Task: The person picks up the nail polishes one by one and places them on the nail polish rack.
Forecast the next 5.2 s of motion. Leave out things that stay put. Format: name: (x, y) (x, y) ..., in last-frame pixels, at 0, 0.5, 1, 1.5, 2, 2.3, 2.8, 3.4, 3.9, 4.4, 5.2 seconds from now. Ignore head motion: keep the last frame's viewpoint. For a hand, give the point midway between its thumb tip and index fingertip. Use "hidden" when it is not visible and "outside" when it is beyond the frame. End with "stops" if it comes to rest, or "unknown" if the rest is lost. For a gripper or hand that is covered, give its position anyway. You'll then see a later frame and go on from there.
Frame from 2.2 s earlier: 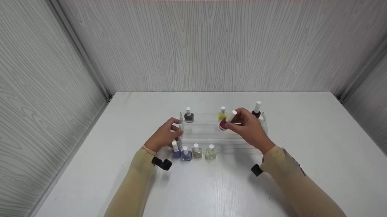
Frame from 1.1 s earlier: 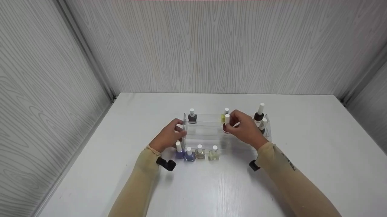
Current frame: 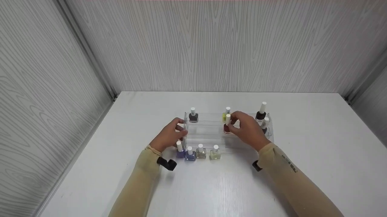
right hand: (226, 121) (227, 121) (240, 126) (251, 125) (251, 126) (252, 127) (252, 128) (252, 129) (253, 130) (253, 130) (246, 132)

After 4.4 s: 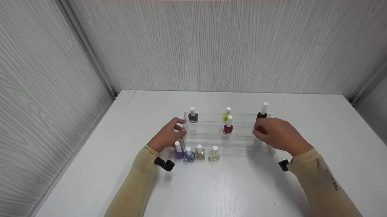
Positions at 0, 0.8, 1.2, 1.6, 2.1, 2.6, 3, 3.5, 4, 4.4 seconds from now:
pale green nail polish bottle with white cap: (215, 155) (215, 155) (215, 155) (215, 155) (213, 155) (215, 155) (226, 137) (234, 129) (237, 131) (234, 132)
right hand: (254, 131) (247, 133) (241, 133) (226, 142) (213, 148) (215, 149) (224, 132) (233, 123) (233, 124) (231, 126)

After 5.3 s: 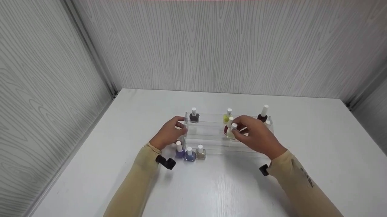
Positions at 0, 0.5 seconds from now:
pale green nail polish bottle with white cap: (232, 133) (223, 131)

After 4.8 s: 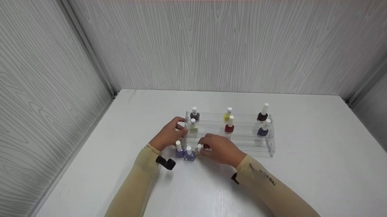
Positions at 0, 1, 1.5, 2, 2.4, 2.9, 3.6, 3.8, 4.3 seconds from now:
beige glitter nail polish bottle with white cap: (200, 152) (208, 151) (208, 161) (208, 160) (212, 160) (213, 160) (210, 157) (210, 152) (214, 143)
right hand: (197, 148) (207, 144) (206, 155) (207, 155) (211, 154) (210, 155) (210, 149) (209, 146) (212, 137)

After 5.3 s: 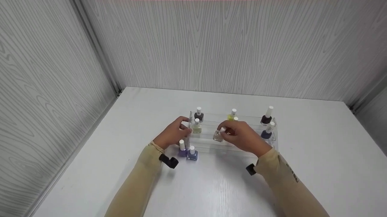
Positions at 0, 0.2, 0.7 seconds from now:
beige glitter nail polish bottle with white cap: (219, 136) (221, 133) (241, 134)
right hand: (217, 130) (220, 129) (239, 128)

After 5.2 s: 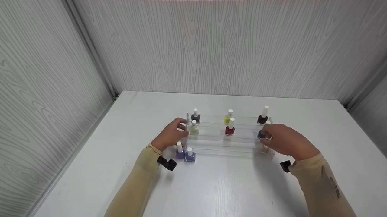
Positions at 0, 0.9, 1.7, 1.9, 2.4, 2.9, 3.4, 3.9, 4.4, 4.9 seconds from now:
right hand: (258, 137) (248, 137) (251, 144) (252, 146) (254, 144) (255, 146) (255, 146) (253, 148) stops

